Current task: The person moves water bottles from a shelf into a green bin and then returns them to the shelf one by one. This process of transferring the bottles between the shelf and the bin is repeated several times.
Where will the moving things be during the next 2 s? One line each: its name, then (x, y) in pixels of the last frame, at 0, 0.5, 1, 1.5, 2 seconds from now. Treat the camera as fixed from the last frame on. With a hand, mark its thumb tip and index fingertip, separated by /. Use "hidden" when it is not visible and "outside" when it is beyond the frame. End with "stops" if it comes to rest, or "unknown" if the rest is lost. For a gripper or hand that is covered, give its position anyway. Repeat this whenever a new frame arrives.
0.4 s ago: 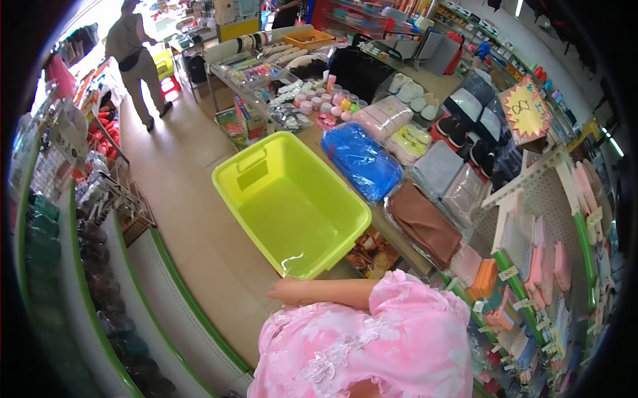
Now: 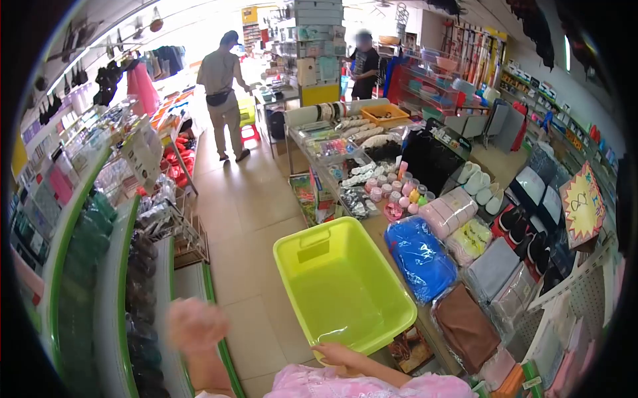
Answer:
left hand: (178, 323)/(181, 335) (266, 300)/(271, 302) (193, 245)/(194, 247) (195, 188)/(198, 188) (228, 154)/(229, 157)
right hand: (322, 359)/(311, 348) (319, 337)/(318, 326) (242, 280)/(241, 270) (236, 220)/(235, 215) (241, 198)/(244, 195)

